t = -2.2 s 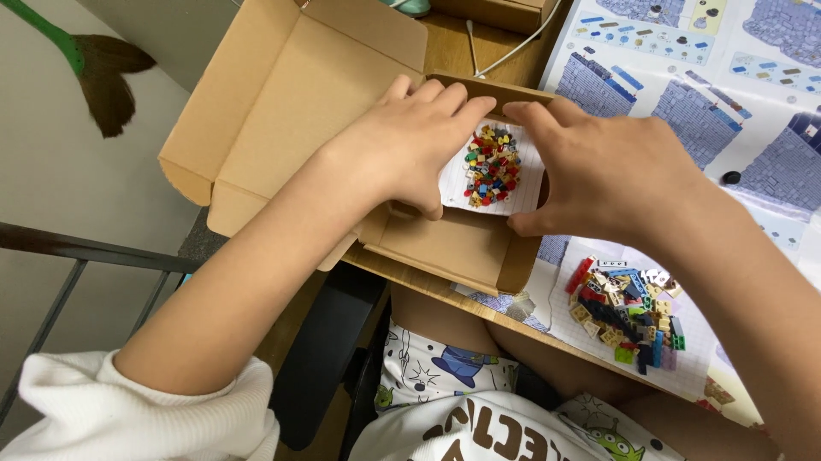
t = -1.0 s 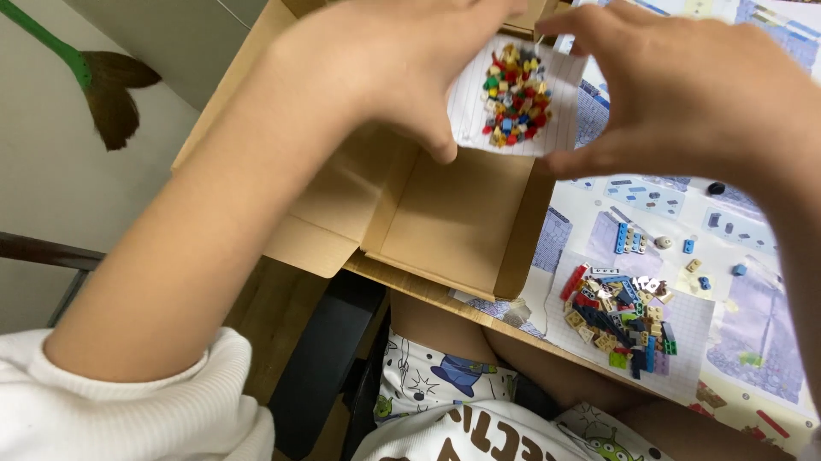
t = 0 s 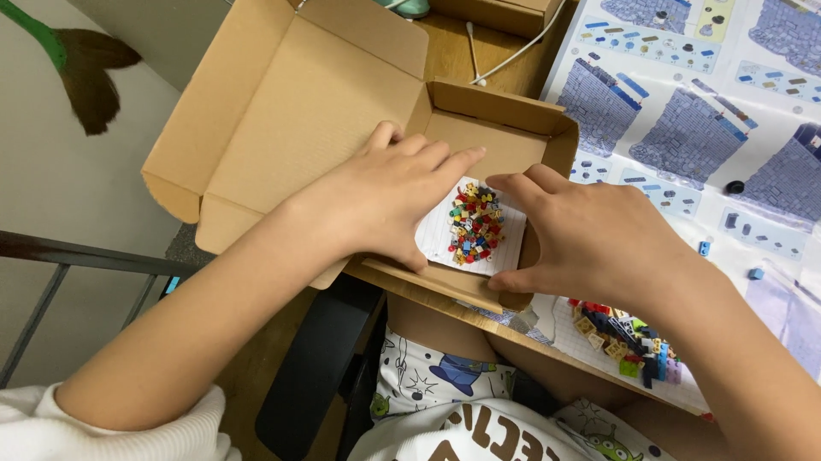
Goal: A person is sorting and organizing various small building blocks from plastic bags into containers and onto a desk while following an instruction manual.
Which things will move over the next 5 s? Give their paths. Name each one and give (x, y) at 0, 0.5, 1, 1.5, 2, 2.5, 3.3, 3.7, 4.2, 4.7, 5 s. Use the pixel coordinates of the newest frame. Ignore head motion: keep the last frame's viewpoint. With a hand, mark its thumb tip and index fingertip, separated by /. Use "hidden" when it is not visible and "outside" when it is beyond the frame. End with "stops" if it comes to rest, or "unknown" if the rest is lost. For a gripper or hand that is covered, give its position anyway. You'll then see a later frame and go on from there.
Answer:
lined paper with tiny colorful bricks: (472, 225) (467, 245) (460, 233) stops
grid paper with larger assorted bricks: (625, 341) (625, 341) (625, 341) (625, 341) (650, 333) (660, 340) (666, 342) (657, 338) (660, 338) (668, 338) (667, 340)
left hand: (420, 278)/(480, 148) (419, 318)/(474, 173) (568, 346)/(602, 278) (607, 406)/(660, 277) (626, 382)/(695, 278) (619, 378)/(698, 283) (601, 377)/(693, 269) (560, 363)/(655, 266) (572, 363)/(665, 263) (585, 352)/(674, 278) (585, 349)/(665, 274)
right hand: (493, 284)/(497, 184) (509, 236)/(497, 200) (741, 342)/(741, 277) (678, 393)/(721, 286) (664, 381)/(687, 300) (682, 382)/(692, 313) (682, 418)/(720, 302) (686, 419)/(723, 308) (690, 412)/(730, 312) (695, 406)/(714, 315) (692, 409)/(709, 316)

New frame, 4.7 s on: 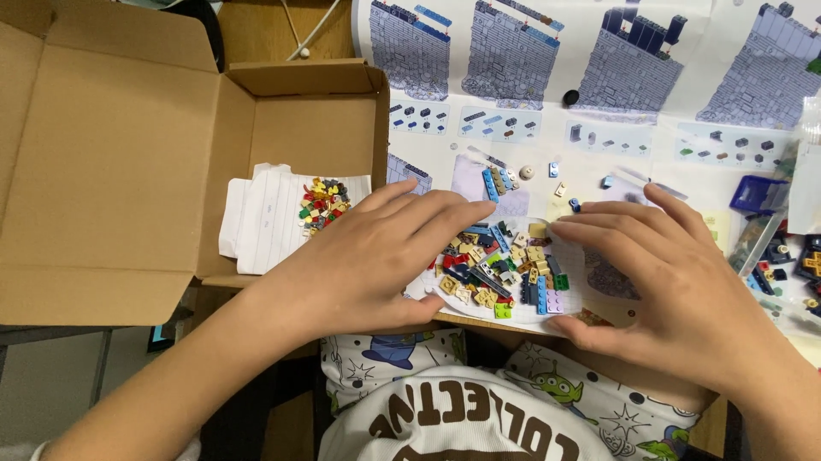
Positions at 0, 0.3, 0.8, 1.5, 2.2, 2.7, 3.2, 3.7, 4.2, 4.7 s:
grid paper with larger assorted bricks: (503, 269) (501, 271) (500, 271) (498, 266) (500, 259) (501, 257) (501, 254) (509, 251) (510, 245) (477, 151)
left hand: (441, 303)/(491, 207) (441, 301)/(482, 205) (442, 295)/(446, 254) (429, 296)/(420, 273) (430, 273)/(425, 266) (434, 268)/(438, 254) (442, 255)/(445, 246) (446, 246)/(457, 232) (441, 243)/(454, 229) (393, 160)/(405, 141)
right hand: (556, 326)/(554, 232) (553, 331)/(547, 234) (561, 330)/(559, 276) (570, 321)/(572, 315) (580, 300)/(564, 280) (583, 292)/(566, 271) (587, 292)/(570, 268) (586, 291)/(571, 268) (597, 283)/(580, 261) (578, 198)/(568, 168)

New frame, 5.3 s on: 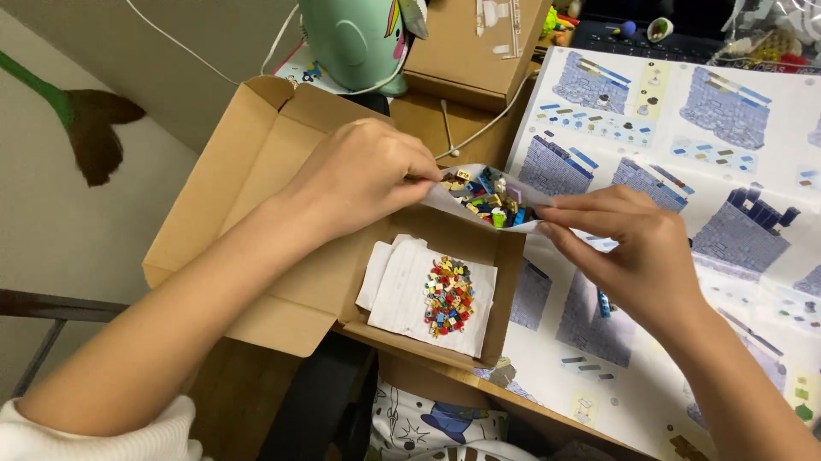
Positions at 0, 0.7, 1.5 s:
grid paper with larger assorted bricks: (485, 200) (451, 208) (443, 223)
left hand: (428, 182)/(433, 181) (406, 196)/(407, 199) (395, 225)/(399, 211)
right hand: (547, 233)/(540, 212) (496, 235)/(491, 222) (496, 252)/(491, 225)

